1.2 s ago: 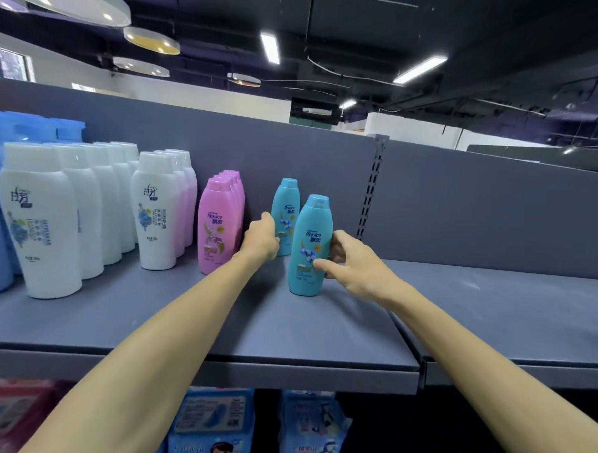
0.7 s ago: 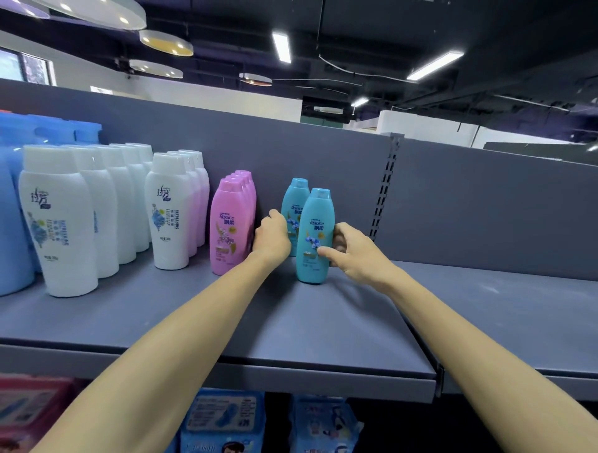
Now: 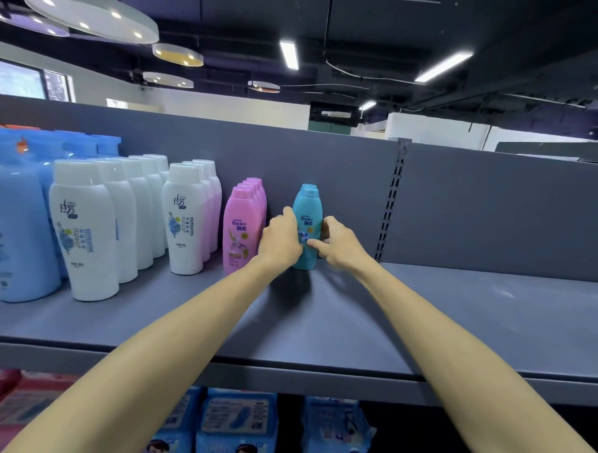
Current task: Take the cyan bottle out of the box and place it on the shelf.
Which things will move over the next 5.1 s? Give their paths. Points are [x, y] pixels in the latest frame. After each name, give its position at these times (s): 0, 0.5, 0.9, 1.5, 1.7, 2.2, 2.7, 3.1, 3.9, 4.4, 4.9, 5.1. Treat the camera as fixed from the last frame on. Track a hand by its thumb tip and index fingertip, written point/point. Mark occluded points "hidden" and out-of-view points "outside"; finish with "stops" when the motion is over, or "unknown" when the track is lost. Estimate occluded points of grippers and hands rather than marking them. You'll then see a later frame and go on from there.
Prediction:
cyan shampoo bottle: hidden hidden hidden hidden hidden hidden outside outside outside outside [269, 333] [275, 314]
left hand: [300, 243]/[290, 225] [298, 242]/[291, 225] [294, 260]/[286, 240] [161, 285]/[149, 262] [33, 343]/[27, 310] outside outside outside outside outside [290, 389]/[282, 289] [300, 352]/[278, 302]
right hand: [309, 241]/[315, 232] [309, 241]/[322, 234] [312, 248]/[330, 235] [164, 280]/[190, 254] [58, 333]/[106, 283] outside outside outside outside outside [250, 305]/[281, 296] [268, 283]/[282, 261]

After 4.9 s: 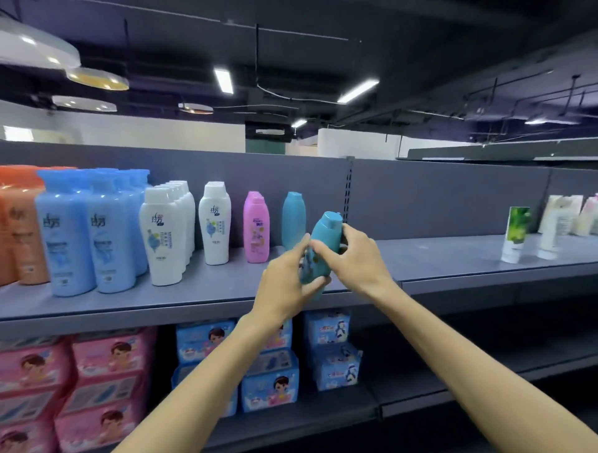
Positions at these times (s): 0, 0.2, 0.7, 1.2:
cyan shampoo bottle: [322, 250] [318, 248] [316, 232] [304, 228]
left hand: [332, 279]/[315, 240] [330, 268]/[310, 250] [320, 246]/[304, 236] [307, 237]/[294, 230]
right hand: [312, 240]/[320, 238] [312, 233]/[313, 226] [317, 223]/[318, 212] [305, 222]/[309, 211]

